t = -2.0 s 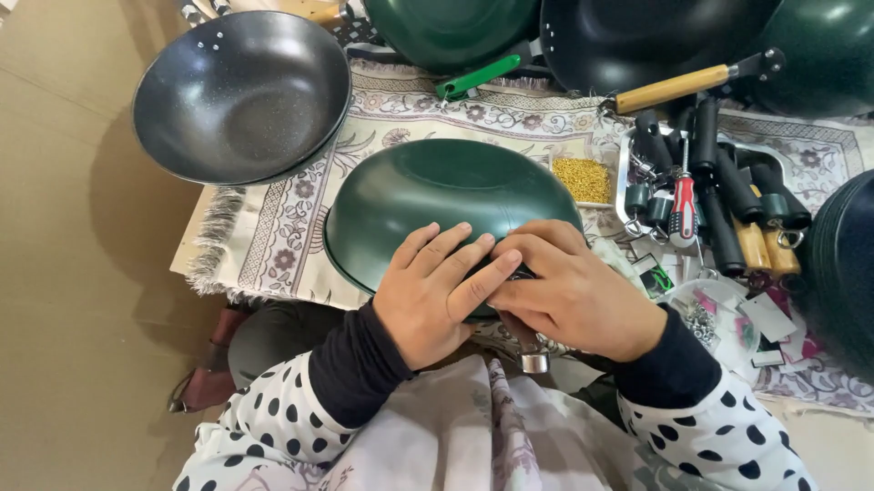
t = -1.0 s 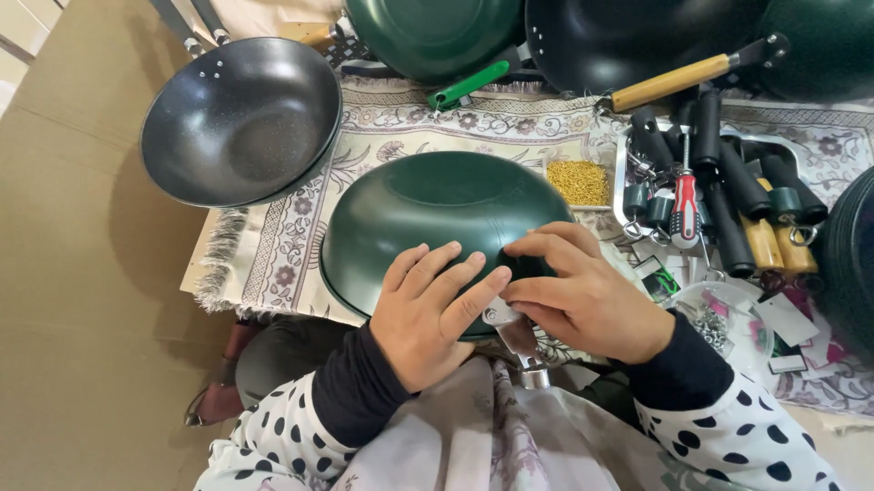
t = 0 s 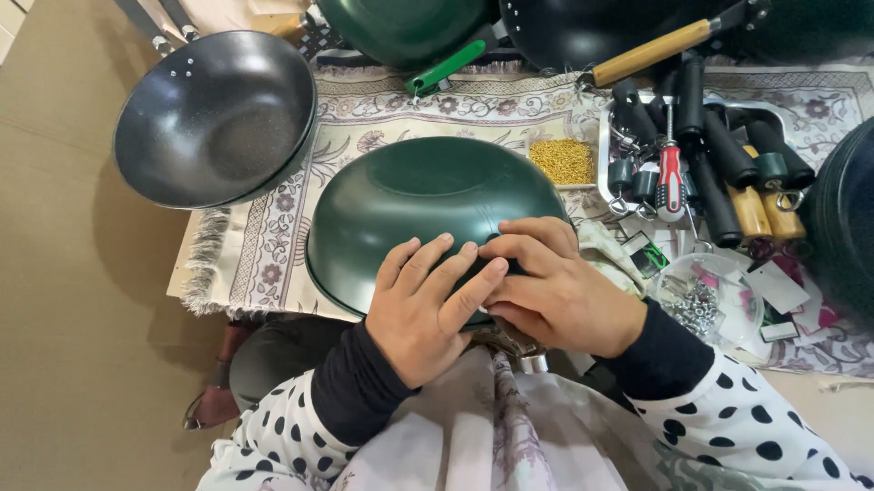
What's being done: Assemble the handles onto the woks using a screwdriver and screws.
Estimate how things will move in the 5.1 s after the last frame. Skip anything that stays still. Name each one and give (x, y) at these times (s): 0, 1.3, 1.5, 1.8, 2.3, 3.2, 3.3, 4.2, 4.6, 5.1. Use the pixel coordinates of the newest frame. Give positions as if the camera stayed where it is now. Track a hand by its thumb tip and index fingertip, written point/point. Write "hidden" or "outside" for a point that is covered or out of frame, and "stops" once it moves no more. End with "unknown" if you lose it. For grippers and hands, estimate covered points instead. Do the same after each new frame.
green wok with black speckled interior: (434, 218) (422, 263) (420, 274) (437, 268) (389, 246) (352, 227) (354, 240) (387, 306) (397, 265) (393, 265)
left hand: (464, 302)/(503, 262) (376, 356)/(388, 332) (425, 380)/(403, 353) (379, 370)/(386, 338) (317, 315)/(325, 270) (393, 339)/(317, 274) (406, 375)/(346, 279) (292, 312)/(279, 279) (344, 346)/(320, 305) (365, 351)/(369, 334)
right hand: (487, 304)/(483, 293) (506, 222)/(512, 168) (512, 217)/(512, 182) (561, 189)/(553, 178) (559, 200)/(564, 174) (436, 376)/(406, 297) (432, 352)/(415, 286) (515, 333)/(509, 346) (538, 262)/(523, 262) (558, 319)/(547, 279)

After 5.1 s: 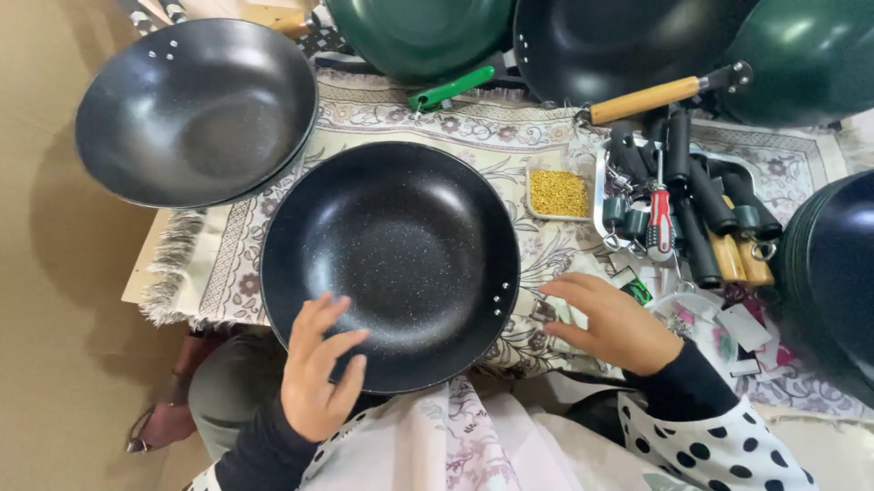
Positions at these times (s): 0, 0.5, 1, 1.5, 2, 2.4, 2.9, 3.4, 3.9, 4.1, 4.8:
green wok with black speckled interior: (391, 266) (380, 266) (376, 271) (377, 268) (346, 261) stops
black handle grip: (709, 199) (709, 199) (709, 199) (709, 199) (709, 199) (709, 199) (709, 199) (709, 199) (679, 190) (676, 187) (686, 228)
left hand: (355, 353)/(362, 336) (513, 324)/(544, 275) (516, 300)/(533, 259) (519, 297)/(537, 257) (570, 303)/(588, 267) (588, 271)/(598, 242) (591, 251)/(605, 222) (475, 350)/(484, 312) (524, 346)/(537, 311) (566, 303)/(586, 268) (617, 182)/(609, 142)
right hand: (546, 330)/(537, 290) (543, 309)/(541, 282) (545, 299)/(548, 263) (532, 291)/(539, 259) (678, 269)/(688, 253) (715, 284)/(719, 271) (696, 272)/(699, 261) (687, 257)/(695, 240) (664, 229)/(687, 206) (665, 228)/(683, 209) (679, 256)/(700, 227)

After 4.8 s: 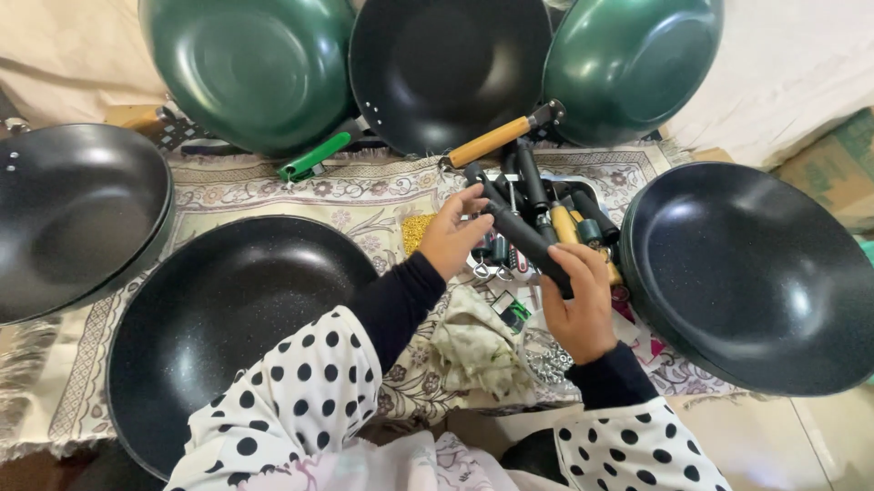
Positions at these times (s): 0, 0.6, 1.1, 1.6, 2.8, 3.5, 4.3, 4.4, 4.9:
green wok with black speckled interior: (246, 334) (246, 334) (246, 334) (269, 338) (263, 346) (263, 350) (261, 349) (262, 348) (280, 319)
black handle grip: (533, 248) (460, 350) (504, 311) (492, 317) (474, 330) (464, 335) (453, 334) (456, 333) (472, 360)
left hand: (492, 219)/(480, 186) (482, 368)/(470, 328) (441, 324)/(438, 282) (439, 335)/(436, 307) (439, 348)/(435, 324) (440, 349)/(436, 323) (437, 350)/(435, 322) (436, 351)/(436, 322) (437, 367)/(449, 340)
right hand: (547, 271)/(552, 244) (496, 355)/(503, 313) (524, 314)/(530, 280) (523, 325)/(506, 297) (505, 345)/(486, 314) (500, 344)/(481, 316) (489, 345)/(468, 317) (491, 345)/(471, 317) (505, 386)/(489, 351)

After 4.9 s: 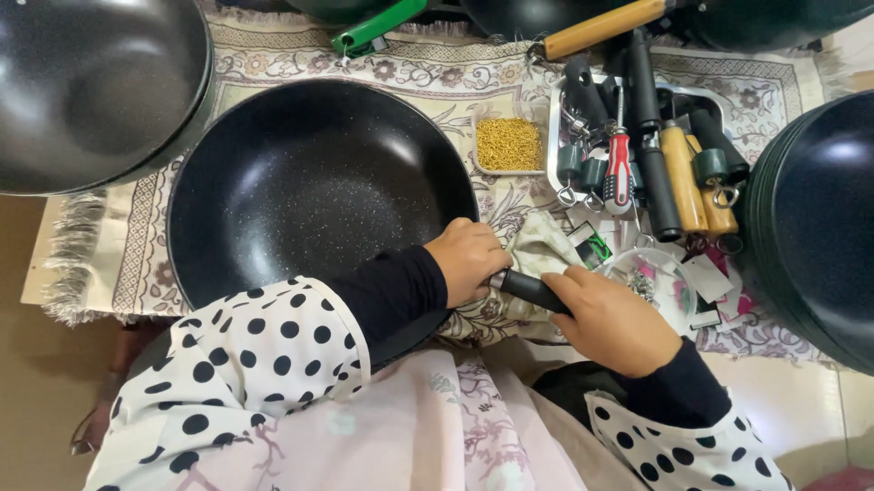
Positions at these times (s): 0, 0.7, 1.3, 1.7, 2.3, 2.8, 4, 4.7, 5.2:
green wok with black speckled interior: (322, 215) (353, 170) (342, 180) (333, 176) (333, 180) (345, 176) (356, 155) (353, 156) (344, 160)
left hand: (485, 287)/(504, 261) (481, 282)/(514, 243) (517, 299)/(522, 265) (512, 292)/(515, 257) (536, 316)/(553, 284) (540, 309)/(557, 279) (538, 304)/(553, 275) (536, 309)/(550, 280) (531, 310)/(544, 282)
right hand: (561, 320)/(549, 280) (543, 313)/(538, 271) (560, 331)/(565, 262) (581, 336)/(581, 286) (577, 333)/(576, 294) (615, 193)/(637, 169) (626, 158)/(636, 145) (604, 200)/(610, 195) (594, 184)/(590, 142)

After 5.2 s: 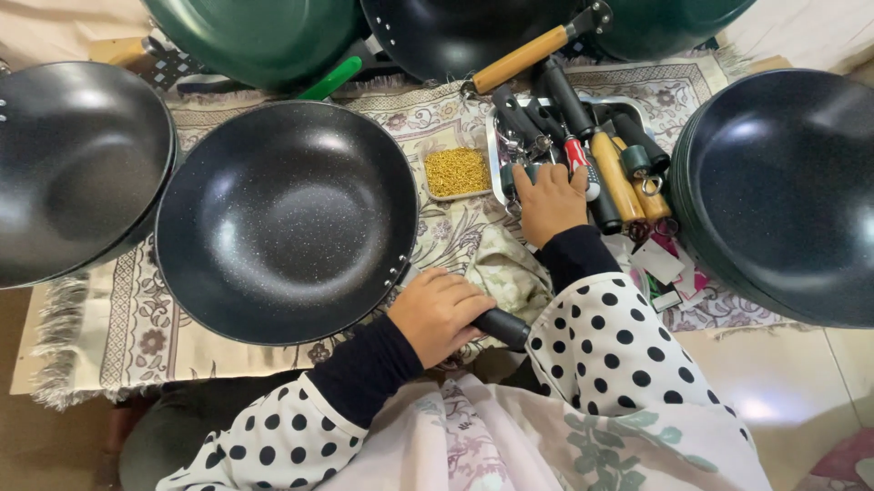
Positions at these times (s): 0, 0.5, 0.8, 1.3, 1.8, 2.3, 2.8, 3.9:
green end cap with ring bolt: hidden hidden hidden (559, 184) (645, 251) (692, 396) (670, 417) (553, 353)
right hand: (531, 205)/(520, 169) (534, 182)/(526, 167) (535, 182)/(527, 166) (562, 207)/(545, 183) (645, 277)/(660, 223) (701, 427)/(705, 380) (671, 442)/(672, 398) (555, 373)/(554, 341)

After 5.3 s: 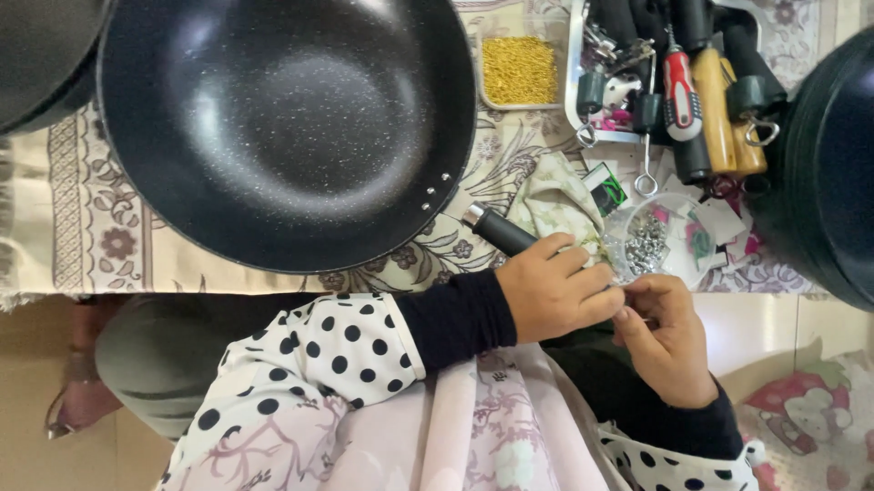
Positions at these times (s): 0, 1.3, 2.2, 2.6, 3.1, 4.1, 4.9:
green wok with black speckled interior: (287, 98) (306, 100) (302, 98) (302, 95) (311, 99) (318, 97) (322, 96)
left hand: (619, 289)/(603, 295) (619, 318)/(625, 281) (622, 311)/(620, 284) (620, 315)/(619, 279) stops
right hand: (622, 307)/(632, 291) (635, 340)/(650, 323) (635, 336)/(653, 333) (641, 307)/(638, 312) (627, 325)/(632, 315) (640, 303)/(622, 323) (640, 307)/(633, 279)

